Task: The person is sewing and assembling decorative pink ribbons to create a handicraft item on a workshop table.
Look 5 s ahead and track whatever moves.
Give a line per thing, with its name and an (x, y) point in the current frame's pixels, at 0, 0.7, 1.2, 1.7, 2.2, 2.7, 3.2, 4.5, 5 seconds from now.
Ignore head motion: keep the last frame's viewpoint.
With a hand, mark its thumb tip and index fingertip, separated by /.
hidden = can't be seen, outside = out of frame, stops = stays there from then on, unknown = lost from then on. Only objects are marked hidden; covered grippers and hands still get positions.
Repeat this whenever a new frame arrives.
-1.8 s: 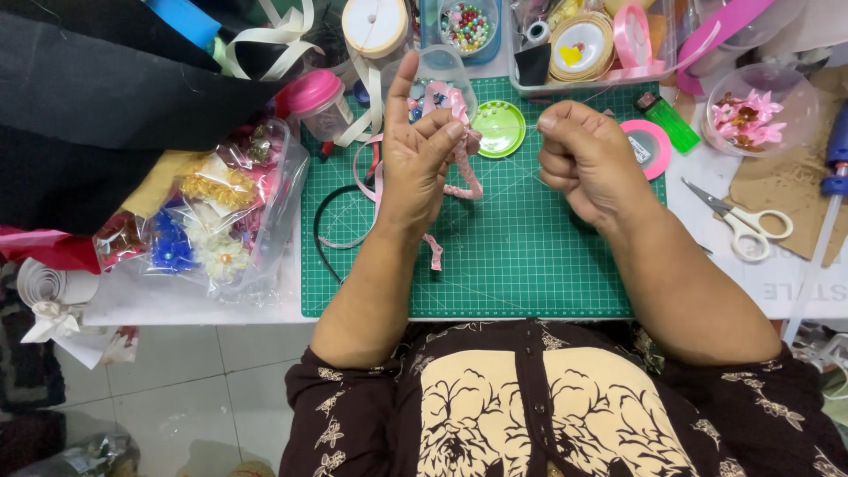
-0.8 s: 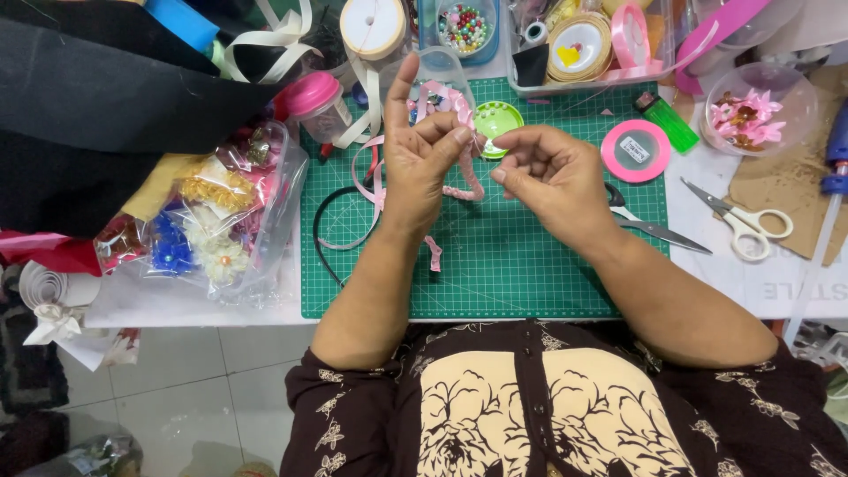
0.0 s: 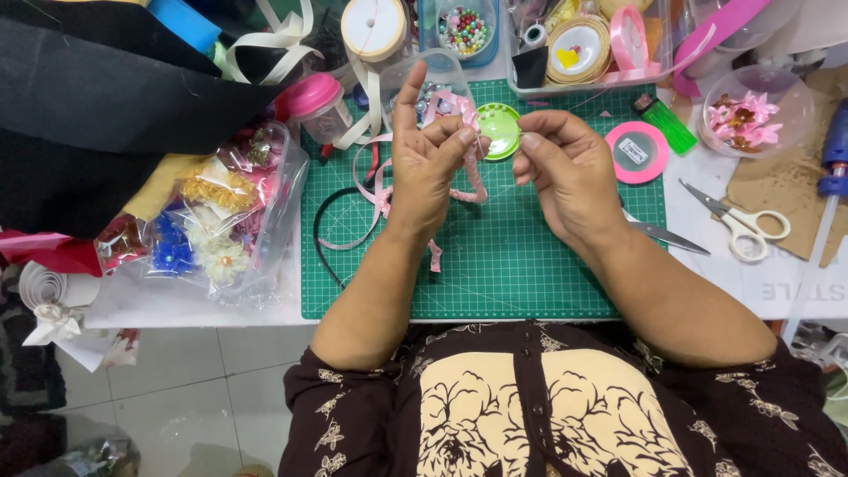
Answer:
braided pink ribbon: (474, 175) (451, 166) (446, 165) (467, 174) (486, 182) (486, 182) (484, 184) (470, 177) (455, 169)
sewing needle with thread: (515, 126) (719, 41) (640, 83) (566, 122) (502, 156) (503, 155) (501, 155) hidden hidden
left hand: (473, 131)/(421, 67) (431, 113)/(372, 61) (418, 109)/(357, 59) (459, 127)/(418, 72) (490, 142)/(466, 83) (493, 144)/(466, 83) (493, 144)/(465, 80) (463, 126)/(419, 74) (442, 115)/(400, 67)
right hand: (524, 137)/(520, 124) (731, 42)/(732, 30) unknown

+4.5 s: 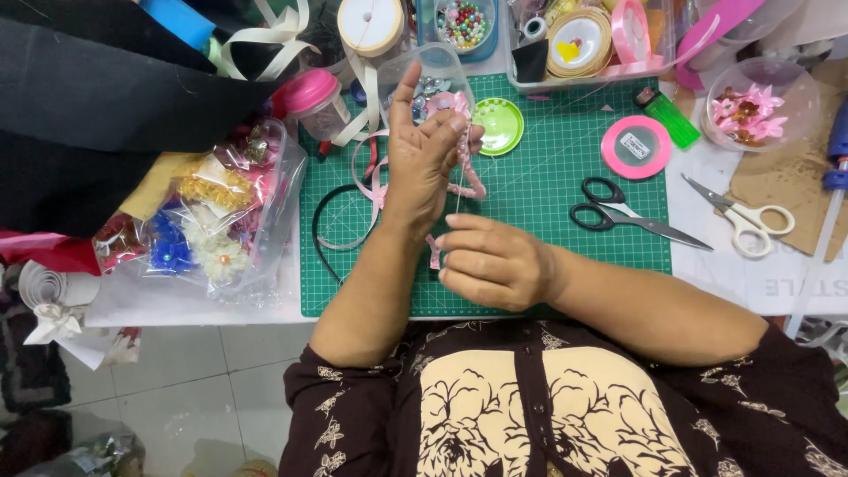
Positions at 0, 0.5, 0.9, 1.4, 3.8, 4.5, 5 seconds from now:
braided pink ribbon: (469, 172) (454, 164) (468, 178) (474, 180) (452, 179) (466, 171) (464, 164)
sewing needle with thread: hidden hidden (490, 143) (507, 136) (796, 22) (528, 40) hidden
left hand: (462, 120)/(417, 67) (441, 109)/(397, 60) (470, 130)/(440, 63) (476, 125)/(426, 64) (450, 138)/(432, 66) (435, 105)/(403, 85) (424, 98)/(394, 89)
right hand: (449, 278)/(444, 274) (458, 238)/(454, 241) (495, 149)/(497, 127) (521, 140)/(514, 136) (822, 9)/outside (544, 40)/(528, 31) unknown

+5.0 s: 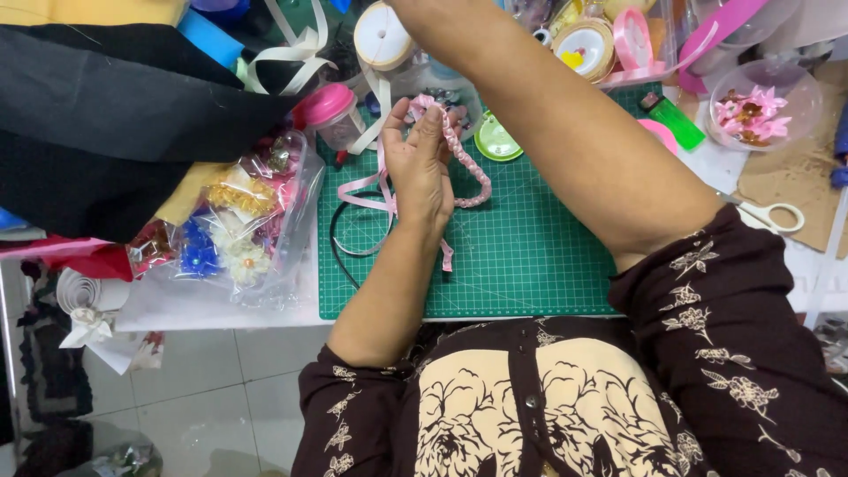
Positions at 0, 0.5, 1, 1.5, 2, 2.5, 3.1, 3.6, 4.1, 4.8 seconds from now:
braided pink ribbon: (473, 168) (476, 175) (481, 176) (480, 174) (489, 176) (501, 186) (498, 187) (481, 168) (480, 159) (549, 204)
white-handled scissors: (755, 212) (755, 212) (740, 208) (746, 209) (693, 229) (545, 213) (542, 209) (651, 230) stops
left hand: (434, 107)/(406, 100) (434, 112)/(412, 102) (450, 119)/(425, 103) (458, 126)/(434, 101) (476, 136)/(449, 100) (498, 150)/(470, 109) (497, 147)/(468, 106) (469, 128)/(437, 90) (453, 104)/(422, 65) (408, 207)/(399, 194)

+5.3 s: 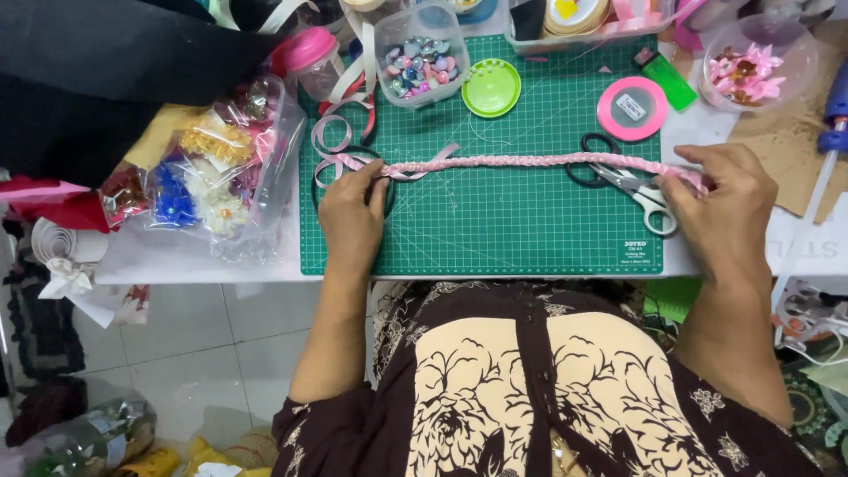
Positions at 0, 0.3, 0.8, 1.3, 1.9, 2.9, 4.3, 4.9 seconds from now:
braided pink ribbon: (530, 160) (539, 159) (536, 161) (541, 161) (535, 158) (496, 145) (507, 152) (513, 130)
left hand: (384, 180)/(379, 164) (396, 191)/(394, 160) (408, 173)/(406, 164) (415, 167)/(405, 167) (408, 167)/(398, 148) (382, 169)/(386, 179) (447, 168)/(452, 150) (372, 151)/(380, 140)
right hand: (666, 176)/(677, 153) (673, 172)/(690, 150) (648, 173)/(655, 164) (681, 160)/(669, 153) (611, 201)/(618, 183) (503, 152)/(491, 128) (536, 159)/(522, 154) (561, 137)/(551, 134)

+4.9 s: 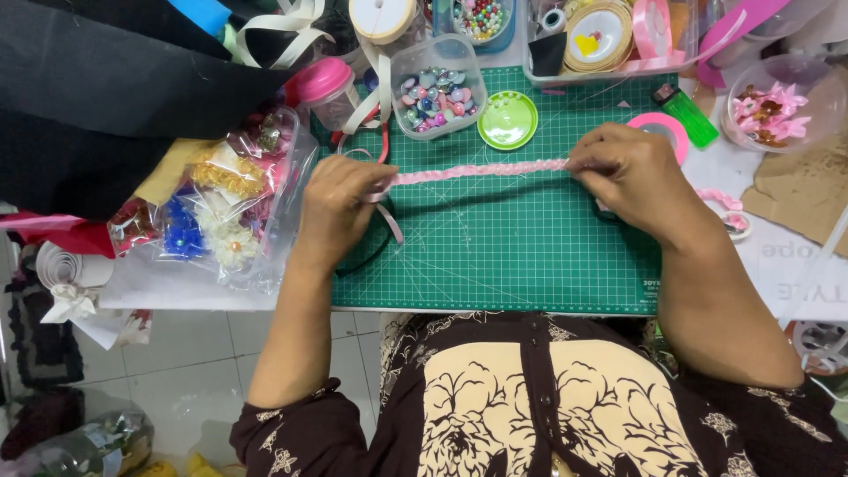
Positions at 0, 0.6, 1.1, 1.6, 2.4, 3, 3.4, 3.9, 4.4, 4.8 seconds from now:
braided pink ribbon: (530, 167) (534, 157) (543, 156) (583, 141) stops
black headband: (368, 256) (344, 210) (287, 255) (455, 300) (526, 287) (501, 252) (501, 184) outside outside (516, 54)
bright pink ribbon spool: (659, 136) (659, 136) (659, 136) (659, 136) (659, 136) (648, 146) (654, 144) (658, 82) outside (623, 23)
left hand: (384, 182)/(393, 172) (383, 250)/(364, 240) (259, 290)/(270, 298) (386, 332)/(384, 332) (477, 305)/(486, 286) (467, 232)/(477, 224) (457, 161)/(456, 122) (539, 53)/(537, 13) (553, 20)/outside (580, 72)/outside
right hand: (576, 170)/(567, 168) (574, 168)/(568, 158) (579, 156)/(573, 150) (544, 259)/(531, 189) (589, 283)/(564, 283) (636, 179)/(643, 124) (649, 175)/(653, 104) (658, 94)/(674, 57) outside (635, 34)/outside

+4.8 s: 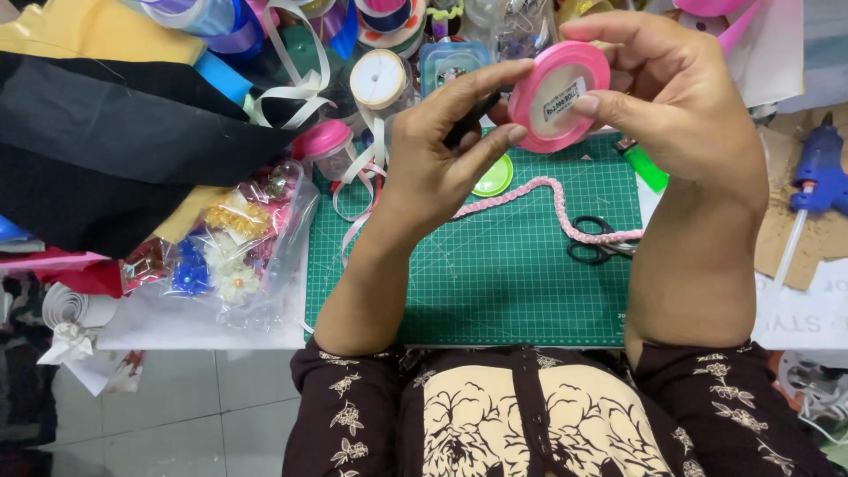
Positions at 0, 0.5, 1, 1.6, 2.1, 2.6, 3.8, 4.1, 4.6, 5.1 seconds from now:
black headband: (473, 117) (487, 190) (488, 193) (472, 157) (479, 158) (495, 122) (479, 142) (459, 138) (463, 162) (498, 170)
bright pink ribbon spool: (560, 95) (549, 141) (543, 124) (533, 98) (539, 92) (540, 151) (542, 160) (488, 216) (445, 229) (445, 229)
left hand: (528, 131)/(523, 70) (512, 157)/(502, 139) (488, 134)/(480, 137) (466, 101)/(461, 109) (490, 111)/(490, 81) (510, 132)/(505, 136) (478, 110)/(473, 110) (496, 121)/(488, 139) (489, 115)/(480, 127) (532, 135)/(524, 138)
right hand: (569, 103)/(564, 34) (560, 141)/(544, 75) (557, 128)/(548, 53) (553, 96)/(539, 47) (558, 96)/(539, 57) (543, 124)/(523, 68) (527, 103)/(505, 84) (497, 215)/(478, 200) (498, 190)/(487, 177) (516, 144)/(518, 151)

